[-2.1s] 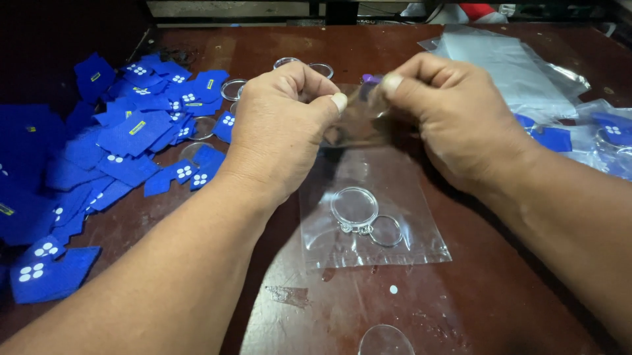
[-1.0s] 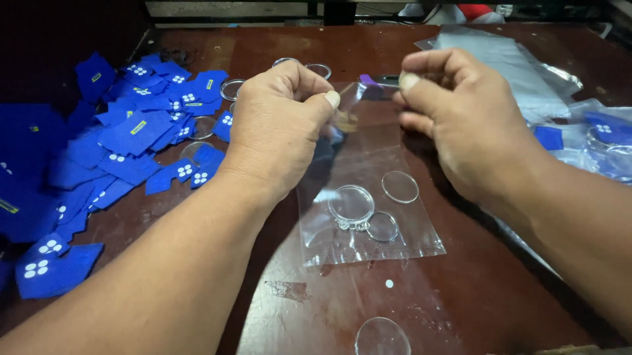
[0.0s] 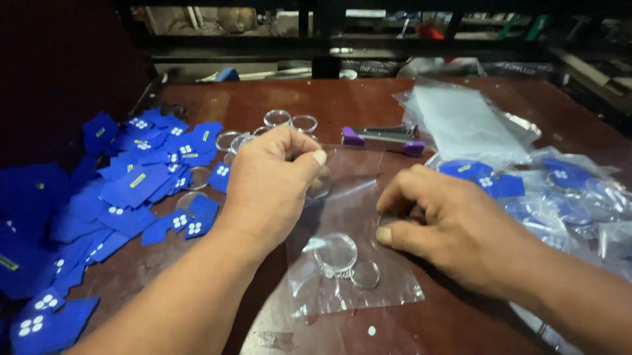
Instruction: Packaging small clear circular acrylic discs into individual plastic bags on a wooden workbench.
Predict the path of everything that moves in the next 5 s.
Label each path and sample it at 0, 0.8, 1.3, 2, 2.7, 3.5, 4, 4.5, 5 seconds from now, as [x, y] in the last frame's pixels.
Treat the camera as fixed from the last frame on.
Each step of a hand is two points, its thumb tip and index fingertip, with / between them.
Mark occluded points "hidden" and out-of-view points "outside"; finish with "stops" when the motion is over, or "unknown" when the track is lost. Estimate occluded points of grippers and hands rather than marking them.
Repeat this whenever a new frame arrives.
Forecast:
clear round acrylic disc: [390, 226] [398, 179] [375, 134] [369, 143] [370, 144] [369, 122] [355, 145] [346, 156] [362, 135]
right hand: [381, 234]/[383, 219] [396, 171]/[404, 188] [374, 125]/[377, 135] [369, 135]/[374, 147] [371, 137]/[373, 145] [371, 114]/[375, 127] [356, 134]/[358, 144] [348, 149]/[353, 156] [365, 135]/[366, 136]

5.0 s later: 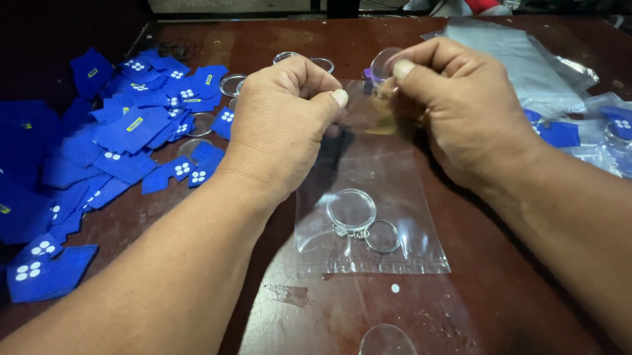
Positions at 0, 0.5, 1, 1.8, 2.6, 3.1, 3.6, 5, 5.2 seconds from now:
clear round acrylic disc: [388, 67] [379, 89] [387, 82] [373, 97] [404, 194] [433, 60] [399, 79] [378, 108] [371, 116]
right hand: [392, 67]/[393, 69] [382, 80]/[389, 89] [379, 86]/[395, 85] [376, 72]/[376, 75] [409, 202]/[395, 183] [436, 62]/[437, 58] [403, 59]/[408, 68] [378, 96]/[389, 99] [373, 107]/[378, 111]

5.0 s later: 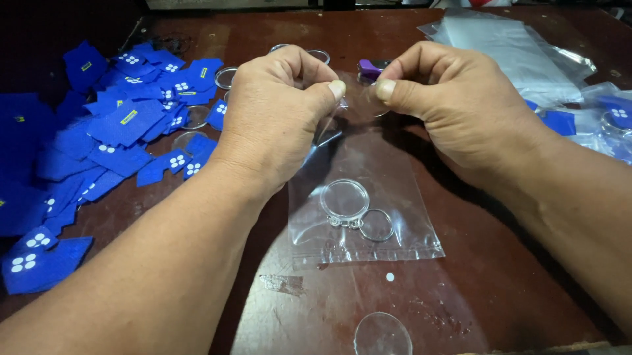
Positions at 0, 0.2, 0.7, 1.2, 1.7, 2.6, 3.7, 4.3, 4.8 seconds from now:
clear plastic bag containing a keychain: [360, 176] [359, 175] [357, 172] [361, 149] [372, 93] [371, 133] [391, 141] [386, 161] [380, 160]
clear round acrylic disc: [373, 99] [366, 106] [373, 109] [389, 144] [395, 139] [420, 200] [432, 204] [420, 229] [419, 210]
left hand: [337, 91]/[332, 94] [334, 93]/[334, 91] [333, 82]/[330, 88] [339, 62]/[332, 80] [364, 38]/[344, 64] [330, 126]/[335, 112] [353, 116]/[339, 116] [354, 138]/[348, 137] [371, 130]/[343, 57]
right hand: [374, 86]/[385, 89] [369, 97]/[373, 101] [374, 88]/[378, 94] [384, 62]/[382, 34] outside [407, 133]/[405, 126] [422, 132]/[415, 113] [415, 120]/[419, 122] [392, 104]/[393, 118]

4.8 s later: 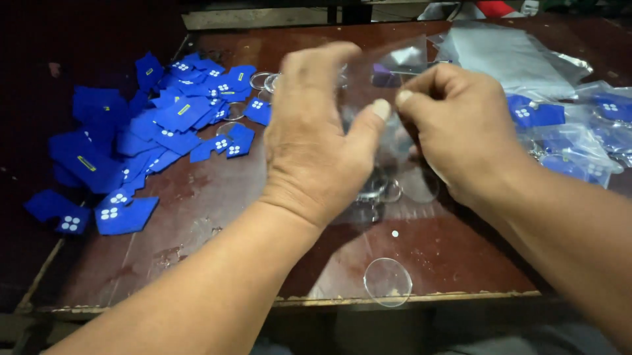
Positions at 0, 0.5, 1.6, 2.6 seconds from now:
clear plastic bag containing a keychain: [387, 143] [335, 114] [350, 149] [374, 152]
left hand: [376, 110]/[355, 55] [608, 80]/[534, 103] [480, 85]/[479, 88] [344, 120]/[319, 105]
right hand: [397, 96]/[397, 107] [353, 104]/[352, 76] [339, 106]/[341, 82] [369, 102]/[392, 101]

